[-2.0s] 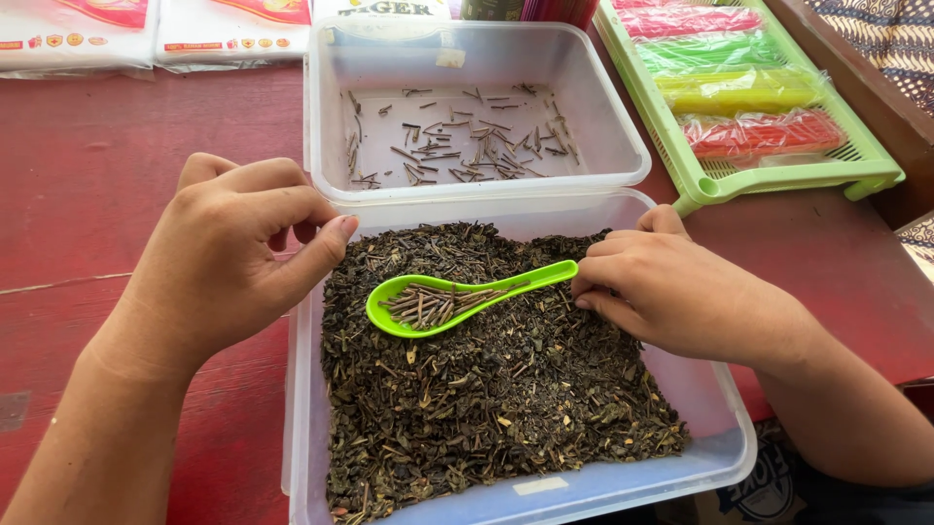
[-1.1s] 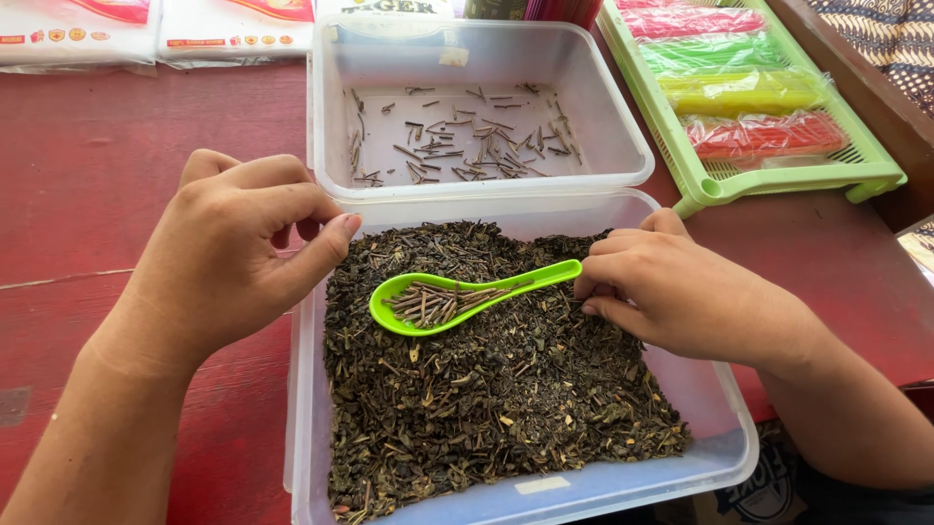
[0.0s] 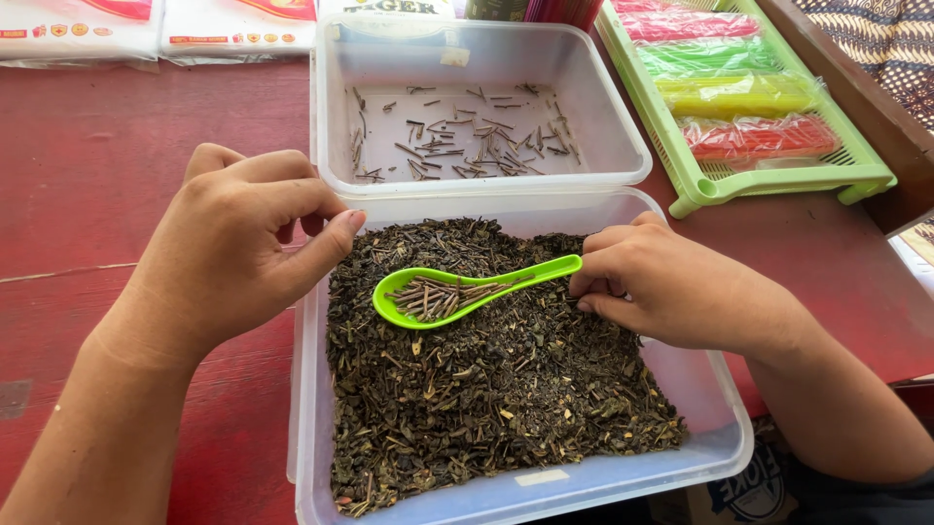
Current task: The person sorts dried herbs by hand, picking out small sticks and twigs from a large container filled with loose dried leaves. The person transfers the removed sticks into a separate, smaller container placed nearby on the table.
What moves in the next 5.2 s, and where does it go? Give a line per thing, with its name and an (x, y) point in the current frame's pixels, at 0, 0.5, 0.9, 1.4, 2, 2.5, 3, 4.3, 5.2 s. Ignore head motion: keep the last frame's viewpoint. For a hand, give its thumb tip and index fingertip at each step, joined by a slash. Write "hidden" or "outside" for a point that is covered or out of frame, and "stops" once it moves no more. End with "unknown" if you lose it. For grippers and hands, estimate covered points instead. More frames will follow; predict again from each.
small brown twig: hidden hidden hidden hidden (618, 299) (444, 309) (443, 294) hidden hidden
left hand: (355, 221)/(333, 242) (354, 221)/(332, 244) (354, 219)/(332, 245) (356, 221)/(335, 242) (340, 203)/(328, 227) (321, 198)/(301, 228) (313, 198)/(290, 230) (320, 197)/(296, 231) (308, 188)/(294, 219)
right hand: (584, 306)/(583, 312) (582, 306)/(586, 312) (583, 302)/(581, 309) (593, 299)/(595, 305) (647, 311)/(649, 307) (452, 309)/(464, 318) (455, 296)/(455, 307) (596, 296)/(576, 288) (606, 318)/(610, 330)

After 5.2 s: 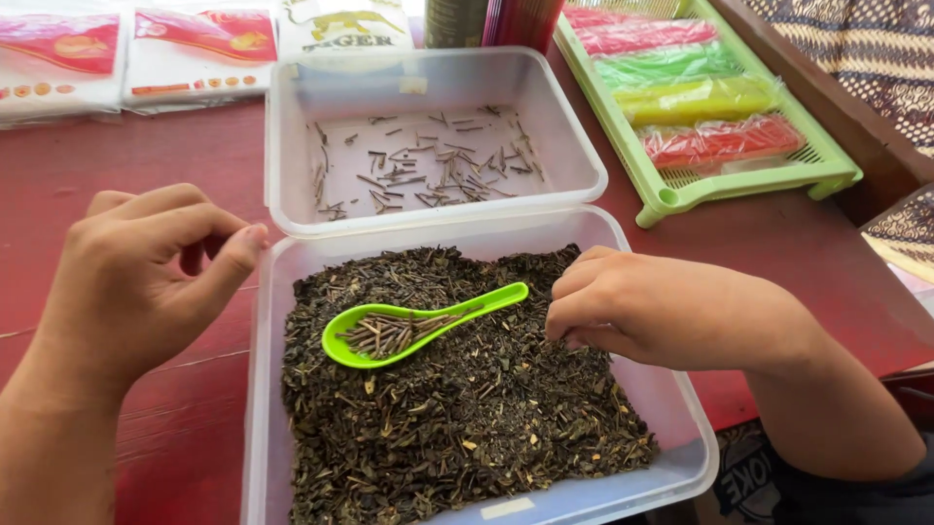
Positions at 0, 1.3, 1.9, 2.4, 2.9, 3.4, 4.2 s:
small brown twig: hidden hidden hidden (417, 348) (374, 328) (329, 292) (331, 252)
left hand: (258, 234)/(248, 264) (268, 232)/(247, 266) (267, 234)/(250, 262) (263, 233)/(249, 261) (260, 242)/(244, 274) (319, 295)/(315, 299) (337, 286)/(315, 307)
right hand: (568, 340)/(574, 352) (508, 383)/(506, 386) (520, 389)/(516, 390) (445, 338)/(437, 335) (394, 330)/(385, 328) (362, 306)/(340, 293) (359, 266)/(346, 260)

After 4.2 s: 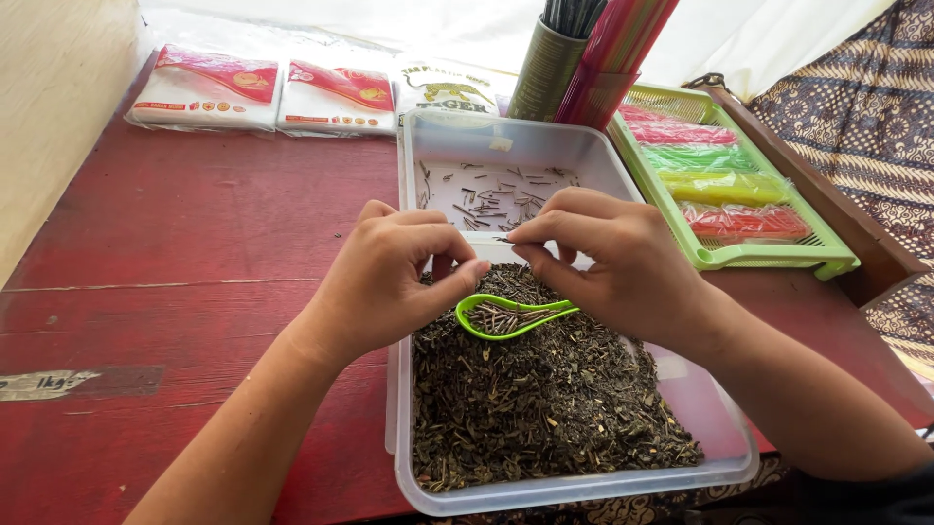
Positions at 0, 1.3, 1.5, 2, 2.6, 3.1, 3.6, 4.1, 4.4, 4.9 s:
small brown twig: (502, 239) (505, 258) (505, 257) (512, 259) (523, 269) (527, 258) (520, 255) (519, 253) (522, 255) hidden
left hand: (484, 270)/(464, 284) (491, 257)/(489, 275) (495, 254)/(493, 270) (499, 255)/(496, 273) (515, 271)/(503, 281) (516, 260)/(506, 268) (508, 253)/(503, 262) (508, 254)/(503, 257) (511, 243)/(501, 258) (435, 200)/(424, 211)
right hand: (519, 252)/(513, 245) (520, 263)/(518, 265) (522, 261)/(518, 262) (524, 264)/(526, 262) (529, 279)/(537, 286) (542, 265)/(542, 267) (543, 258)/(531, 252) (528, 260)/(527, 254) (533, 270)/(534, 274) (610, 311)/(603, 304)

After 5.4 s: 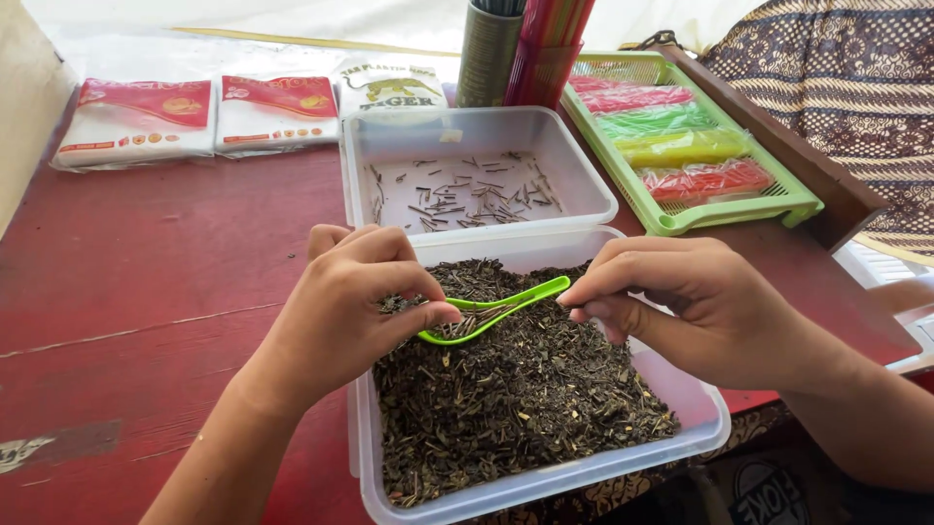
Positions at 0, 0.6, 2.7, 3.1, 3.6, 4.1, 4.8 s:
left hand: (459, 317)/(438, 314) (400, 241)/(380, 287) (233, 162)/(225, 210) (254, 170)/(240, 218) (264, 172)/(248, 219) (270, 170)/(254, 213) (273, 173)/(253, 219)
right hand: (594, 310)/(568, 306) (635, 336)/(621, 350) (584, 304)/(586, 312) (578, 328)/(584, 330) (573, 326)/(567, 325) (569, 335)/(566, 330) (562, 339)/(592, 334)

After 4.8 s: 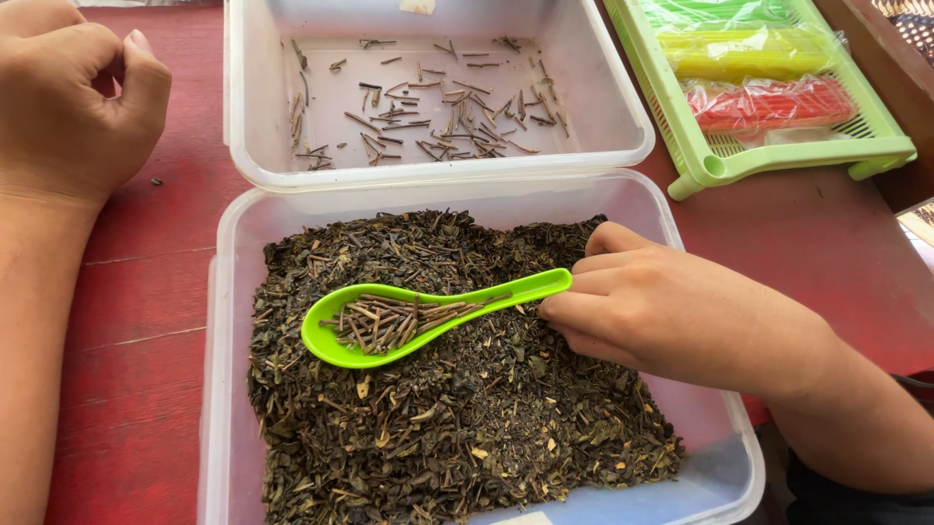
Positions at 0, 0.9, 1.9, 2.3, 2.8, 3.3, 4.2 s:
small dark twig: hidden hidden (677, 345) (669, 344) (673, 356) (600, 328) (451, 317)
left hand: (131, 36)/(104, 112) (138, 36)/(110, 110) (142, 40)/(137, 99) (289, 32)/(283, 66) (641, 364)/(644, 354) (503, 219)/(484, 235) (199, 50)/(195, 72)
right hand: (550, 335)/(593, 333) (568, 307)/(589, 332) (721, 353)/(703, 343) (705, 345)/(688, 348) (694, 358)/(681, 338) (624, 321)/(617, 329) (489, 340)/(470, 320)

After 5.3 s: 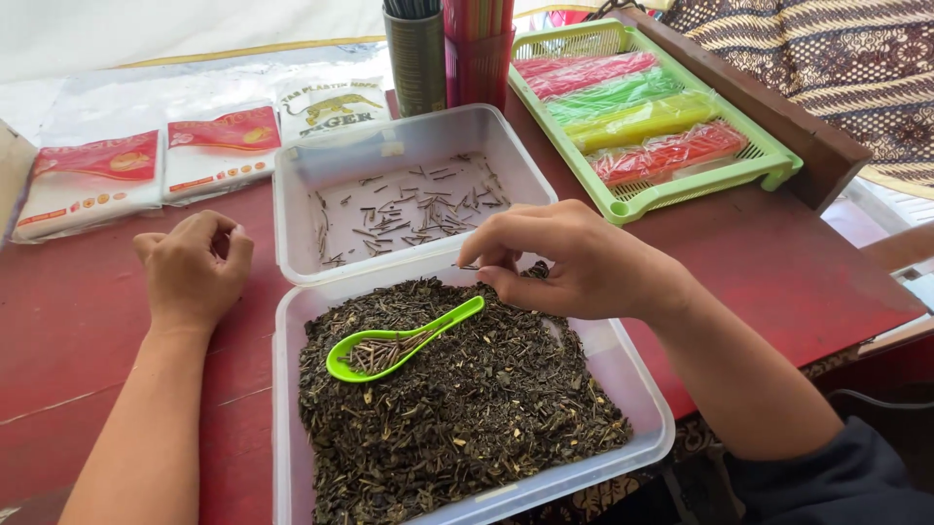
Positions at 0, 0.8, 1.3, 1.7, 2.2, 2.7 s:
green plastic spoon: (400, 344) (400, 344) (400, 346) (396, 345) (396, 336) (406, 296)
right hand: (487, 271)/(466, 266) (420, 363)/(404, 354) (475, 322)/(477, 308) (466, 321)/(475, 316) (465, 316)/(478, 310) (477, 278)/(486, 268)

